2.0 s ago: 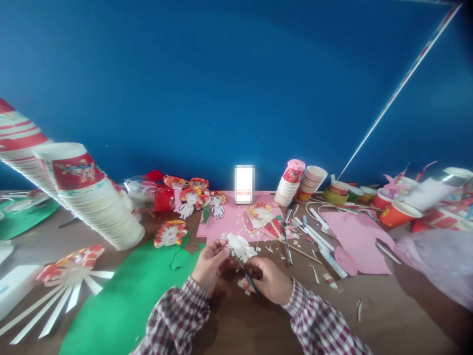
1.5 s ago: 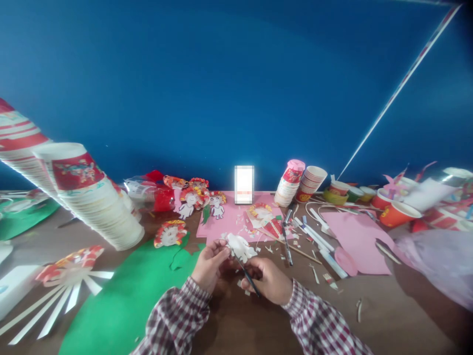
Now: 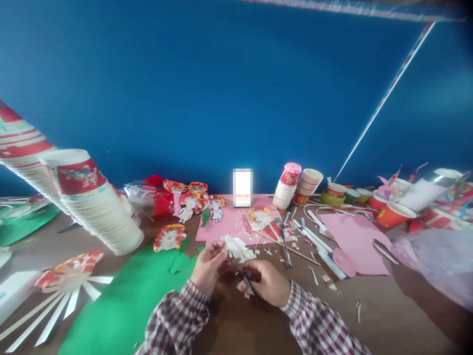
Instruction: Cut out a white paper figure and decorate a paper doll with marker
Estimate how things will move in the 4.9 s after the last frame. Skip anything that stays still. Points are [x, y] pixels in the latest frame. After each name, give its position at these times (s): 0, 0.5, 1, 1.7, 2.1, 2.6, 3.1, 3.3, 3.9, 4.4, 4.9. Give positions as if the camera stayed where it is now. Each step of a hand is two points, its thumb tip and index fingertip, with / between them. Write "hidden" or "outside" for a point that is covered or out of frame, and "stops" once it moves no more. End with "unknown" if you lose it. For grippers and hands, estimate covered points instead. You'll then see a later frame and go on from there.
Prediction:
white paper figure: [236, 248] [238, 249] [239, 251] [242, 254] stops
left hand: [230, 249]/[223, 245] [231, 250]/[224, 245] [232, 252]/[225, 246] [236, 256]/[229, 252] [236, 256]/[231, 255] stops
right hand: [238, 290]/[237, 278] [238, 287]/[237, 278] [240, 282]/[236, 275] [242, 287]/[241, 288] [241, 288]/[239, 286] [242, 287]/[242, 289] [242, 288]/[243, 289] [242, 288]/[241, 287] [243, 285]/[246, 293] stops

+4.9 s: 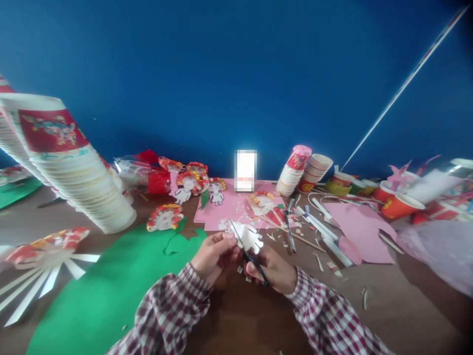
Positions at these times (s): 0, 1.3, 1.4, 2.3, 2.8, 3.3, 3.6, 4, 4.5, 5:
right hand: [247, 269]/[249, 275] [247, 269]/[246, 272] [247, 270]/[247, 272] [246, 269]/[250, 272] [249, 265]/[239, 265] [247, 270]/[249, 272] [244, 270]/[249, 273] [241, 267]/[243, 267] [241, 269]/[238, 261] [241, 266]/[236, 259]

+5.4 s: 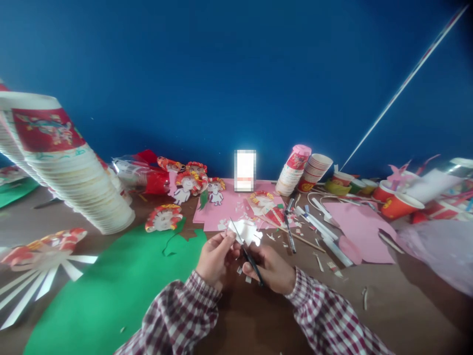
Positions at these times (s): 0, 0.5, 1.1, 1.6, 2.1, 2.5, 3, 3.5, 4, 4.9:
white paper figure: [247, 233] [229, 223] [258, 255] [257, 255] [259, 262] [255, 260] [254, 254] [247, 246] [248, 247] [242, 245]
black-handled scissors: [246, 251] [271, 248] [265, 238] [263, 238] [262, 240] [261, 241] [263, 237] [267, 233] stops
left hand: [237, 231]/[233, 237] [224, 225]/[219, 229] [254, 251]/[250, 249] [255, 252]/[250, 253] [252, 256]/[251, 261] [243, 245]/[244, 244] [244, 240]/[243, 244] [244, 240]/[240, 247] [244, 241]/[239, 248] [241, 237]/[234, 243]
right hand: [241, 271]/[234, 260] [269, 268]/[259, 248] [252, 248]/[255, 235] [252, 250]/[254, 236] [253, 257]/[253, 239] [251, 259]/[251, 239] [250, 250]/[255, 235] [256, 241]/[257, 232] [257, 242]/[259, 231] [253, 245]/[255, 234]

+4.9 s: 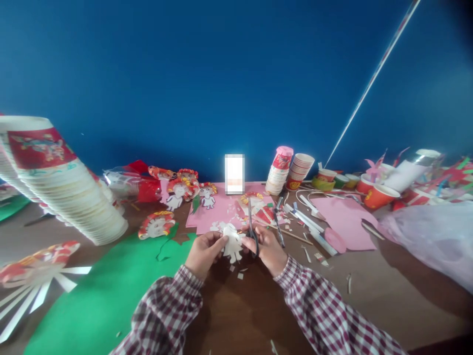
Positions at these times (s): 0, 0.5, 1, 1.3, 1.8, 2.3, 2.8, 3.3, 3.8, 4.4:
white paper figure: [232, 243] [232, 243] [233, 241] [234, 241] [230, 244] [229, 245] [230, 247] [229, 246] [229, 244] [221, 238]
black-handled scissors: [251, 230] [251, 232] [253, 228] [253, 230] [248, 235] [248, 236] stops
left hand: [230, 235]/[225, 242] [229, 234]/[226, 243] [230, 238]/[229, 241] [231, 238]/[230, 240] [235, 243]/[234, 240] [234, 243]/[233, 238] [235, 244]/[235, 240] [235, 244]/[233, 238] [235, 244]/[234, 239] [223, 235]/[221, 229]
right hand: [241, 241]/[243, 232] [241, 245]/[243, 232] [241, 242]/[247, 230] [242, 243]/[247, 230] [238, 248]/[241, 232] [237, 249]/[241, 232] stops

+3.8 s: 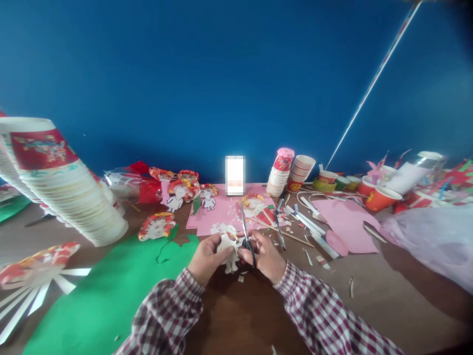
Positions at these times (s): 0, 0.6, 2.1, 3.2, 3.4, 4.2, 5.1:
white paper figure: [229, 247] [222, 241] [222, 240] [215, 237] [217, 239] [217, 235] [220, 234]
black-handled scissors: [247, 239] [246, 240] [240, 255] [241, 260] [242, 259] [242, 260] [240, 255]
left hand: [235, 246]/[234, 241] [224, 237]/[222, 231] [226, 234]/[223, 231] [219, 231]/[216, 229] [220, 232]/[218, 227] [218, 234]/[217, 222] [213, 231]/[213, 227]
right hand: [236, 256]/[238, 238] [238, 255]/[238, 240] [234, 270]/[232, 262] [237, 272]/[232, 265] [237, 272]/[232, 264] [236, 275]/[231, 264] [237, 269]/[234, 263]

